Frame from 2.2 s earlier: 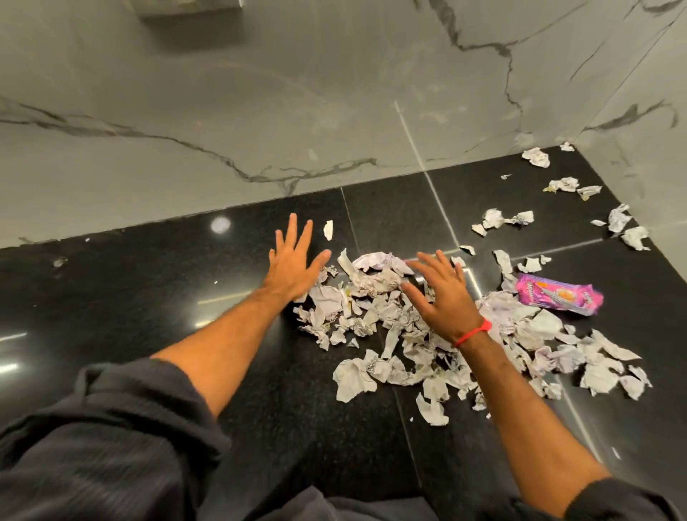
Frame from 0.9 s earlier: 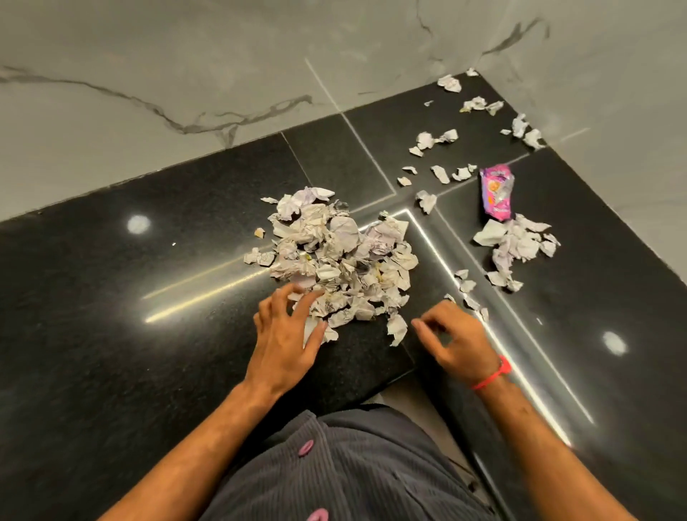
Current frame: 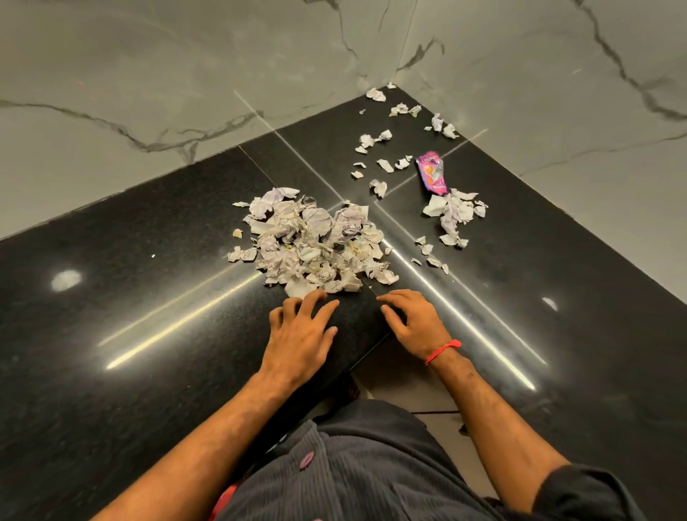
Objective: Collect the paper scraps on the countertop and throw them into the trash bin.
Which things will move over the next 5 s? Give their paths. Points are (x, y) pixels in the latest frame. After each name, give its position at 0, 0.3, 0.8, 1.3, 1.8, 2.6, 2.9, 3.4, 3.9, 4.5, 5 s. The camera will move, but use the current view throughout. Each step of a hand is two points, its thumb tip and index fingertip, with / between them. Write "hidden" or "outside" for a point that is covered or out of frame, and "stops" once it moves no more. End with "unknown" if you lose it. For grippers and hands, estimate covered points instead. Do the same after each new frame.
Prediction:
pink snack wrapper: (432, 173) (432, 173) (432, 173) (432, 173) (432, 173) (432, 173) (432, 173) (388, 163) (412, 154) stops
left hand: (335, 328)/(334, 300) (366, 317)/(368, 290) (382, 272)/(380, 257) (395, 263)/(392, 229) (426, 276)/(430, 247) (445, 300)/(445, 266) (393, 247)/(378, 212) (414, 241)/(408, 205) (393, 219)/(382, 194) (395, 171)/(385, 150) (402, 167)/(386, 144)
right hand: (384, 309)/(378, 298) (376, 305)/(368, 284) (435, 262)/(430, 247) (403, 231)/(413, 204) (458, 201)/(466, 186) (472, 217)/(465, 210) (441, 196)/(452, 179) (396, 192)/(392, 174) (428, 193)/(424, 180) (412, 150)/(404, 139) (418, 148)/(413, 140)

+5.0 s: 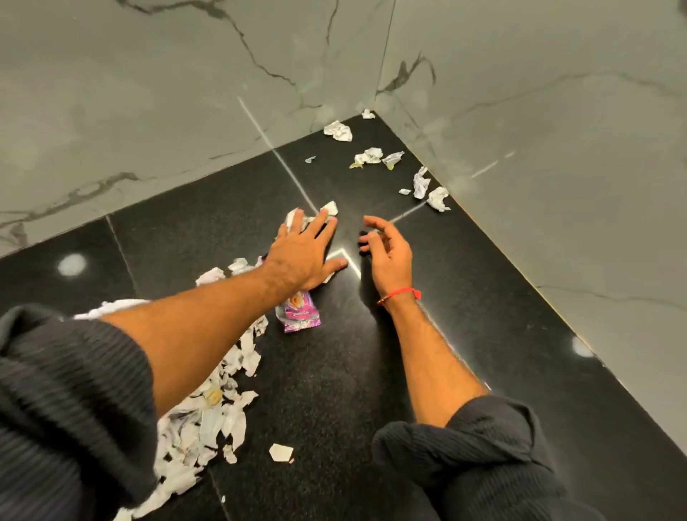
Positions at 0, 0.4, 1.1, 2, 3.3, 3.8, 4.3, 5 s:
pink snack wrapper: (298, 309) (298, 309) (298, 309) (298, 309) (298, 309) (159, 489) outside outside
bunch of white paper scraps: (209, 392) (209, 392) (209, 392) (209, 392) (209, 392) (151, 405) (87, 445) (87, 445)
left hand: (345, 262)/(331, 219) (326, 284)/(316, 235) (317, 280)/(316, 245) (312, 258)/(313, 225) (297, 308)/(285, 301) (154, 406)/(177, 364) outside/(202, 504) (155, 497)/(139, 436)
right hand: (372, 235)/(367, 220) (388, 208)/(406, 184) (367, 194)/(378, 165) (336, 217)/(324, 210) (281, 254)/(268, 250) (231, 346)/(227, 334) (305, 430)/(297, 411) (276, 364)/(274, 343)

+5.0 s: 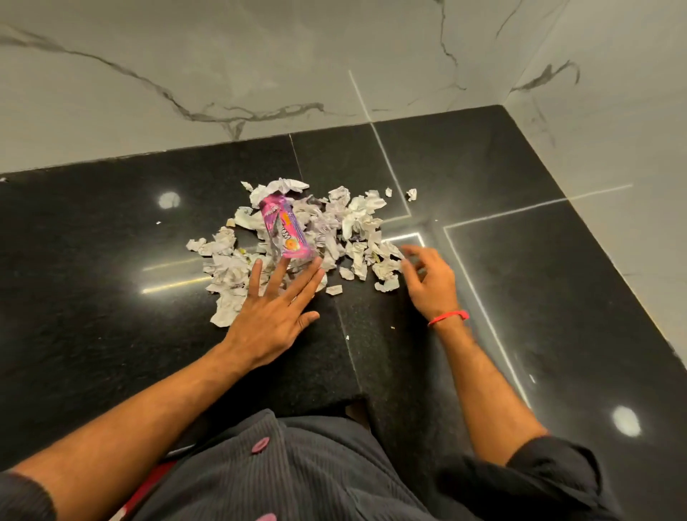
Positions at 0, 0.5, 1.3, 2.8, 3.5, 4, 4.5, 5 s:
pink snack wrapper: (286, 227) (286, 227) (286, 227) (231, 267) (220, 222) (110, 262) outside outside
bunch of white paper scraps: (301, 245) (289, 245) (285, 264) (253, 277) (223, 239) (141, 279) outside outside
left hand: (312, 311)/(313, 267) (241, 289)/(208, 261) (243, 301)/(215, 262) (255, 295)/(255, 253) (230, 245)/(236, 217) (141, 289)/(135, 260) outside outside
right hand: (405, 256)/(405, 243) (338, 196)/(339, 187) (376, 340)/(375, 334) (279, 288)/(266, 249) (252, 242)/(252, 210) (163, 281)/(149, 250) outside outside

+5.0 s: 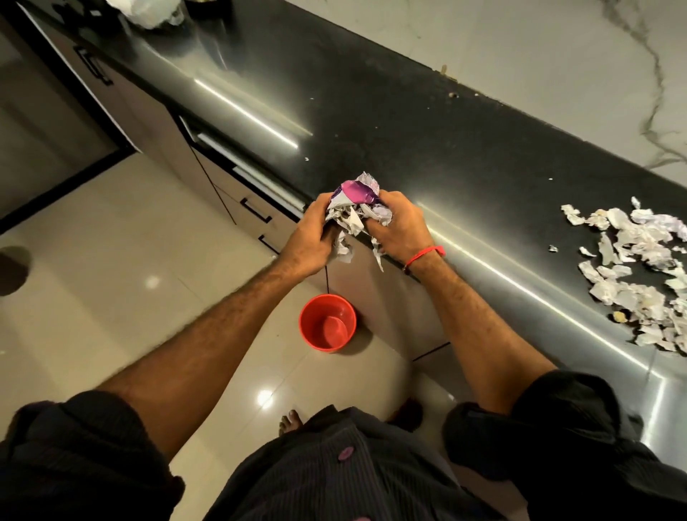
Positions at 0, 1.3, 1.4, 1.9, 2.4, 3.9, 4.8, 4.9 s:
pink snack wrapper: (357, 192) (325, 306) (326, 310) (318, 326) hidden hidden hidden hidden
bunch of white paper scraps: (355, 214) (331, 318) (332, 322) (331, 328) stops
left hand: (338, 225)/(341, 204) (318, 321)/(319, 312) (320, 325)/(317, 312) (312, 329)/(308, 307) (303, 315)/(303, 286) (601, 297)/(613, 277) (605, 251)/(599, 216) (598, 235)/(592, 202)
right hand: (361, 222)/(358, 207) (327, 320)/(329, 310) (326, 325)/(329, 312) (326, 324)/(333, 308) (316, 309)/(321, 300) (614, 308)/(619, 291) outside outside

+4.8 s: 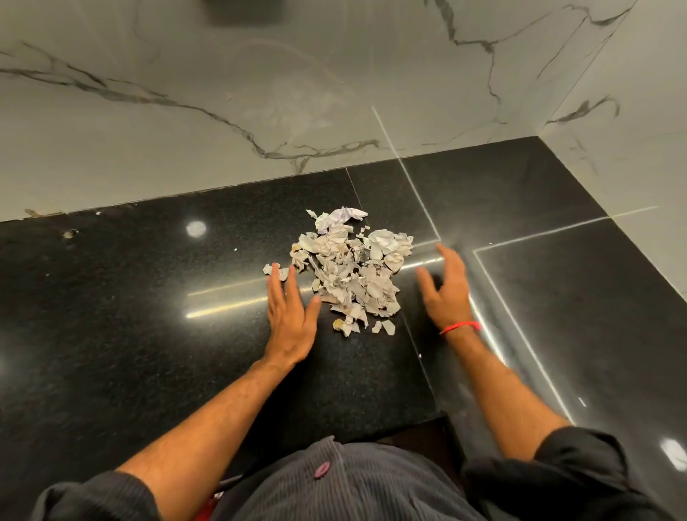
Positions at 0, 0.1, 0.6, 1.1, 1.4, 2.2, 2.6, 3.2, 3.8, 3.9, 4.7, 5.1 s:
bunch of white paper scraps: (350, 269) (350, 269) (353, 272) (349, 292) (350, 332) (336, 296) (316, 283) (219, 345) outside outside (203, 495) (219, 491)
left hand: (318, 294)/(290, 265) (303, 284)/(276, 256) (327, 249)/(304, 225) (348, 242)/(345, 220) (345, 285)/(337, 258) (337, 318)/(326, 280) (317, 297)/(308, 273) (213, 384)/(192, 357) outside outside outside outside
right hand: (425, 267)/(442, 249) (455, 255)/(473, 241) (388, 246)/(391, 228) (352, 243)/(349, 225) (346, 284)/(342, 262) (344, 315)/(332, 285) (323, 292)/(312, 272) (217, 377)/(202, 353) outside outside outside/(184, 513) (206, 519)/(201, 495)

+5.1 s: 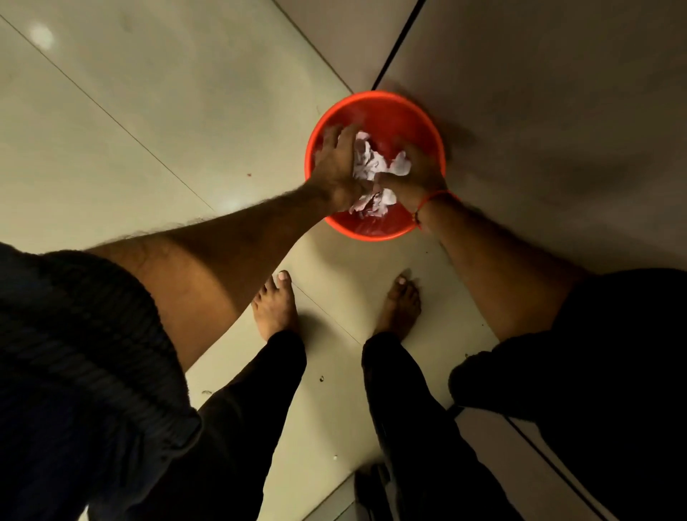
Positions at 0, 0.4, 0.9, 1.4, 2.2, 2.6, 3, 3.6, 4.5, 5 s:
left hand: (259, 273)/(250, 253) (273, 265)/(259, 227) unknown
right hand: (375, 181)/(388, 146) (408, 186)/(431, 139) unknown

